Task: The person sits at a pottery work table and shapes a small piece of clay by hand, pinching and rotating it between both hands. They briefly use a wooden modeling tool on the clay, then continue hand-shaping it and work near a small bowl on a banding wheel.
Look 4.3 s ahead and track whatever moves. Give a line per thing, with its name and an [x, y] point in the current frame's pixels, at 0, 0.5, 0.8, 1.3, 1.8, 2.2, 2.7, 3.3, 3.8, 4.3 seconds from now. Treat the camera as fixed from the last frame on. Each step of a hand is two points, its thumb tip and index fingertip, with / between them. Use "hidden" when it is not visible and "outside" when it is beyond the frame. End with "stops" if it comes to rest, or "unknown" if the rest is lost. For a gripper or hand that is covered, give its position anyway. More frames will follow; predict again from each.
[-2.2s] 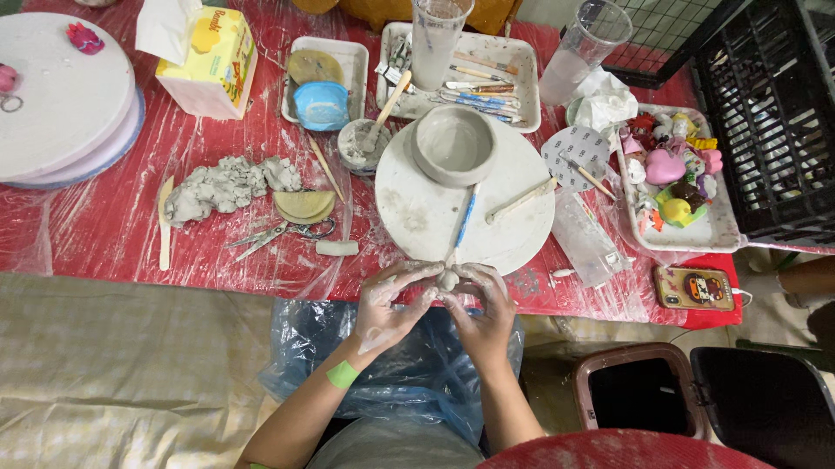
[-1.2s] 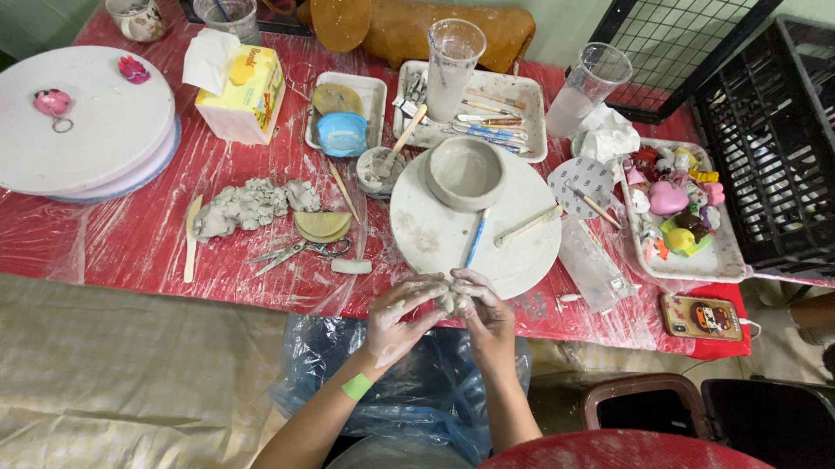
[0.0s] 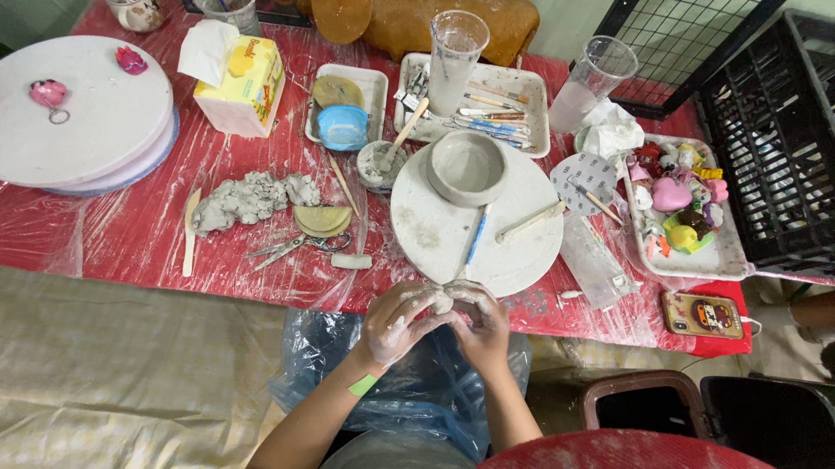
small gray clay figure: [442, 302] [447, 301] [447, 310] [446, 310] [451, 307] [452, 307] [445, 312] [463, 314] [453, 312] [453, 307]
left hand: [449, 318]/[432, 296] [451, 321]/[438, 286] [446, 323]/[443, 297] [451, 322]/[438, 283] [433, 315]/[439, 298] [434, 320]/[442, 291] [435, 333]/[442, 294] [452, 336]/[451, 291] [456, 325]/[450, 298] [445, 317]/[440, 292]
right hand: [444, 313]/[452, 291] [452, 311]/[455, 291] [455, 320]/[459, 302] [454, 318]/[463, 305] [451, 320]/[454, 290] [456, 321]/[461, 293] [461, 323]/[458, 300] [478, 314]/[457, 291] [471, 296]/[441, 292] [449, 323]/[458, 292]

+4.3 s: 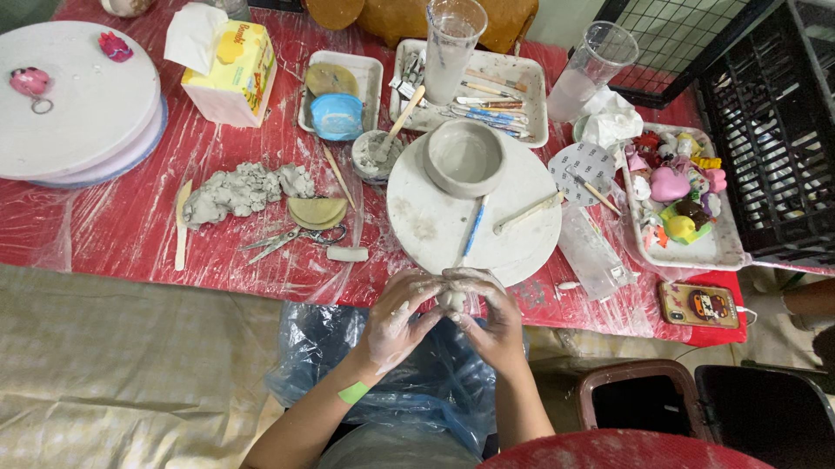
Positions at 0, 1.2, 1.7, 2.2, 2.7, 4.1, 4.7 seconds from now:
small gray clay figure: [451, 298] [440, 315] [442, 317] [438, 310] [440, 302] [445, 306] [440, 300]
left hand: [444, 308]/[439, 283] [428, 329]/[439, 299] [432, 328]/[438, 300] [432, 327]/[431, 298] [437, 319]/[437, 295] [441, 316]/[442, 302] [443, 300]/[433, 294]
right hand: [448, 314]/[457, 283] [460, 335]/[454, 300] [455, 332]/[467, 304] [453, 337]/[470, 290] [453, 318]/[460, 291] [455, 328]/[465, 295] [458, 325]/[474, 288]

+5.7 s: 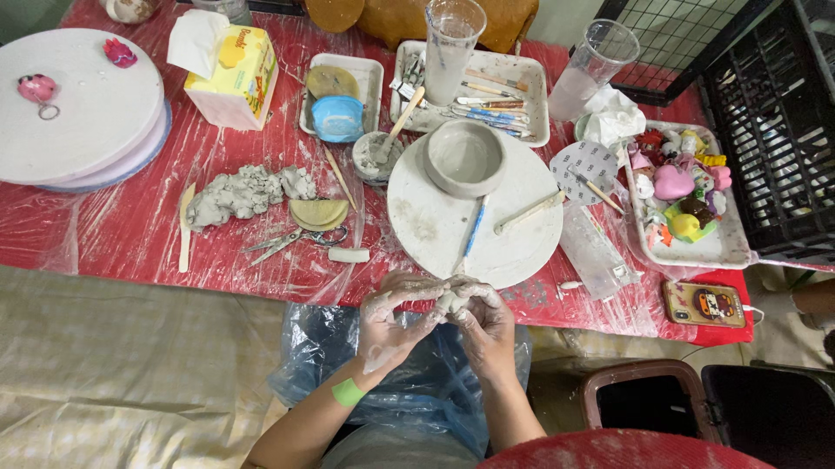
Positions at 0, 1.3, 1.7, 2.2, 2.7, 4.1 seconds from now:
left hand: [444, 313]/[441, 288] [449, 322]/[436, 281] [443, 304]/[432, 283] [440, 307]/[424, 283] [449, 316]/[444, 278] [452, 336]/[452, 300]
right hand: [459, 311]/[461, 294] [464, 318]/[474, 295] [455, 327]/[475, 311] [470, 318]/[483, 299] [472, 315]/[479, 297] [465, 315]/[462, 286]

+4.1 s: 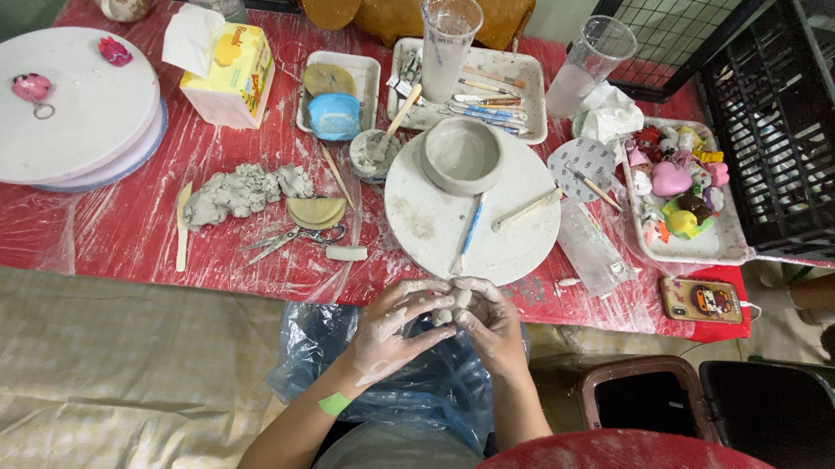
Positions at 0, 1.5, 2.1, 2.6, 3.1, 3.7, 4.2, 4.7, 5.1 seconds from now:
left hand: [451, 334]/[450, 297] [441, 320]/[441, 279] [420, 303]/[428, 288] [439, 300]/[441, 276] [432, 300]/[434, 276] [431, 306]/[435, 283] [430, 318]/[417, 271] [443, 316]/[445, 304] [432, 310]/[434, 307]
right hand: [463, 313]/[461, 284] [465, 305]/[470, 289] [451, 315]/[458, 290] [442, 314]/[462, 291] [451, 316]/[459, 286] [459, 312]/[457, 290] [457, 313]/[464, 285] [469, 297]/[458, 293] [461, 310]/[455, 288]

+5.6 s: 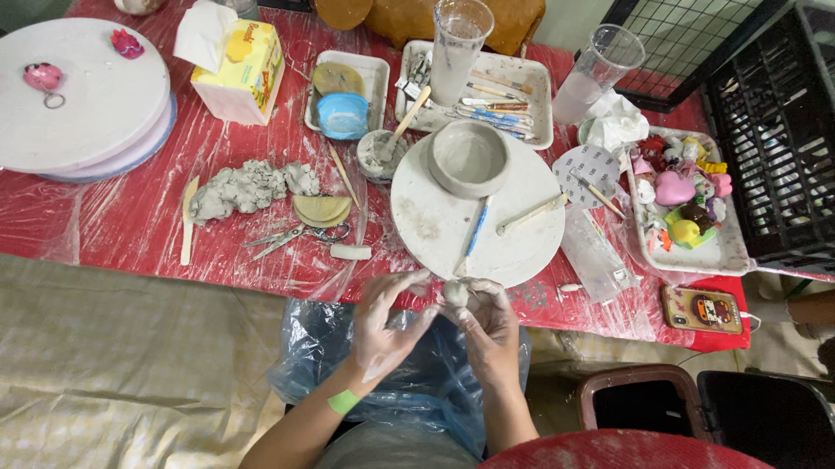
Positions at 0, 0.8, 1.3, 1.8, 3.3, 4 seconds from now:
small gray clay figure: [454, 294] [449, 289] [452, 295] [451, 297] [435, 310] [435, 330]
left hand: [434, 308]/[423, 271] [438, 298]/[439, 274] [440, 301]/[448, 278] [439, 305]/[444, 283] [435, 325]/[440, 295] [427, 349]/[443, 315]
right hand: [459, 312]/[468, 286] [449, 303]/[478, 285] [445, 306]/[473, 288] [442, 314]/[470, 292] [447, 329]/[459, 299] [452, 343]/[450, 307]

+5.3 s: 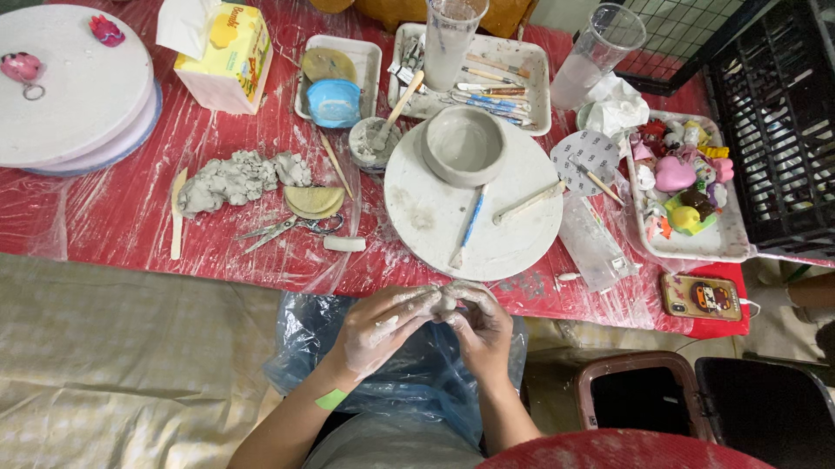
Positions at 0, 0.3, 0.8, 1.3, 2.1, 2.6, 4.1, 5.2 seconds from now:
small gray clay figure: [444, 304] [424, 292] [439, 291] [447, 289] [451, 285] [443, 294] [447, 285] [444, 275]
left hand: [427, 319]/[430, 297] [419, 309]/[418, 273] [432, 304]/[433, 270] [437, 304]/[439, 278] [446, 307]/[434, 283] [446, 322]/[441, 254] [448, 304]/[433, 255] [441, 288]/[423, 240]
right hand: [446, 314]/[452, 292] [464, 312]/[462, 284] [443, 306]/[468, 285] [448, 305]/[474, 274] [458, 294]/[461, 270] [451, 315]/[449, 278] [484, 286]/[450, 271] [467, 283]/[467, 252]

